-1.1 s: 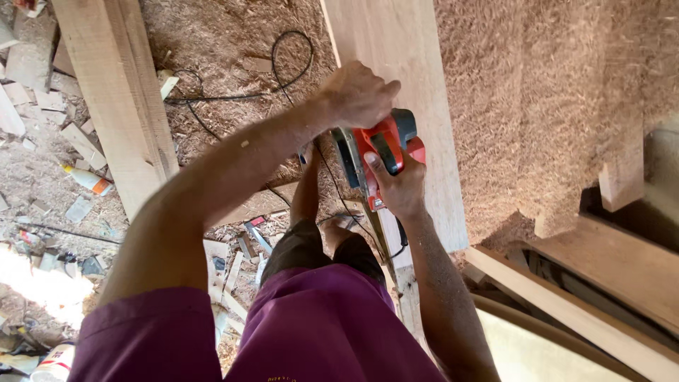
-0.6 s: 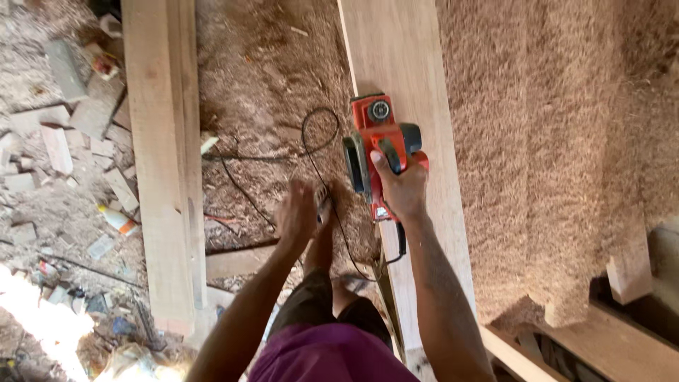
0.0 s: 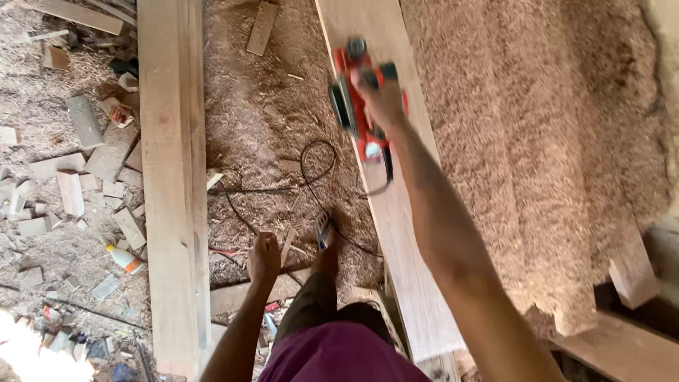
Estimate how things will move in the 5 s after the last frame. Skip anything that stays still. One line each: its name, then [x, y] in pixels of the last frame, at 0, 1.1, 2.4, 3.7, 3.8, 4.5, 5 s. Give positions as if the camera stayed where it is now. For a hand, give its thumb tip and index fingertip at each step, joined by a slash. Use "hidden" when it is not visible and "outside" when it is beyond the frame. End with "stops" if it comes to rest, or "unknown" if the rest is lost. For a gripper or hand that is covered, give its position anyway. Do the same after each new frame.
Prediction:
red and black corded electric planer: [363, 95] [368, 128] [396, 179] [410, 115] [406, 71] [474, 360] [445, 147]
left hand: [276, 238]/[274, 238] [278, 256]/[277, 259] [358, 164]/[349, 155] [356, 183]/[353, 184] [358, 184]/[359, 187] [347, 180]/[338, 178] [354, 189]/[349, 193]
right hand: [350, 71]/[354, 82] [357, 117]/[358, 114] [386, 172]/[390, 170] [396, 101]/[394, 98] [390, 47]/[388, 55] outside/[478, 367] [434, 139]/[430, 139]

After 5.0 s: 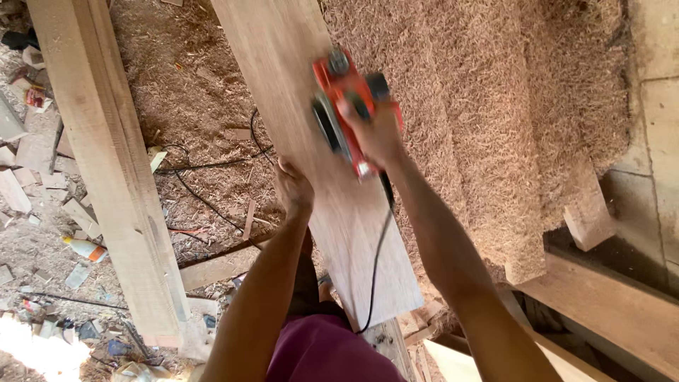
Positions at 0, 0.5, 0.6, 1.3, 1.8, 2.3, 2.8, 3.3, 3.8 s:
red and black corded electric planer: [352, 108] [389, 207] [408, 268] [376, 186] [397, 330] [378, 214] [419, 290] [349, 137] [391, 349]
left hand: [281, 159]/[284, 161] [275, 149]/[283, 151] [273, 145]/[282, 149] [271, 143]/[274, 144] [274, 143]/[284, 148] [275, 138]/[291, 152] [275, 149]/[280, 149] [273, 144]/[271, 138] [282, 138]/[290, 142]
right hand: [335, 100]/[337, 99] [387, 225]/[389, 205] [409, 291]/[409, 267] [370, 209]/[374, 197] [396, 364]/[402, 333] [377, 240]/[381, 221] [421, 316]/[420, 305] [328, 123]/[328, 120] [393, 380]/[394, 359]

